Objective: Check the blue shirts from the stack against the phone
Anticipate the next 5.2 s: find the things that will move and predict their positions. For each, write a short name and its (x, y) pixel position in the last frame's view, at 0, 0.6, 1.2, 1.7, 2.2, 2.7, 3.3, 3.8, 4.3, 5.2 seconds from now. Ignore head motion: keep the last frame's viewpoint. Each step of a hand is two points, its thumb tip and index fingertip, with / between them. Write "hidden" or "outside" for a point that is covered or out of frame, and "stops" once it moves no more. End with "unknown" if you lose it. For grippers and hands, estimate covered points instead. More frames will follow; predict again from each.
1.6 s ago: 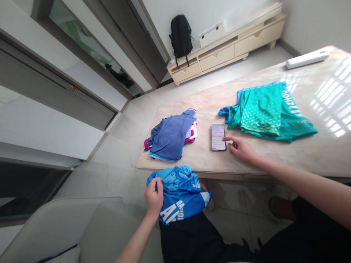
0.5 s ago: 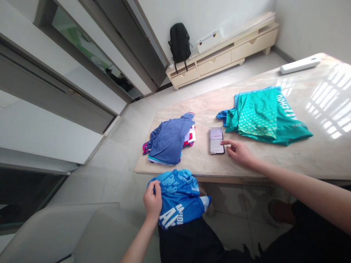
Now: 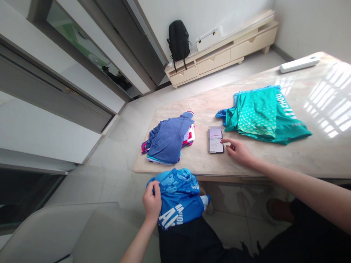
blue patterned shirt with white lettering: (178, 198) (179, 197) (179, 197) (179, 197) (180, 197) (179, 197) (179, 211) (211, 233) outside outside
left hand: (157, 184)/(160, 184) (157, 183)/(160, 183) (157, 183)/(160, 183) (157, 183)/(160, 183) (157, 182)/(160, 183) (156, 184)/(159, 184) (167, 196)/(170, 198) (208, 247)/(208, 229) outside (189, 251)/(203, 238)
right hand: (228, 148)/(221, 143) (228, 148)/(220, 144) (228, 147)/(221, 142) (228, 148)/(221, 143) (227, 148)/(220, 141) (228, 148)/(220, 142) (210, 192)/(202, 180) (226, 245)/(221, 245) outside/(231, 223) outside

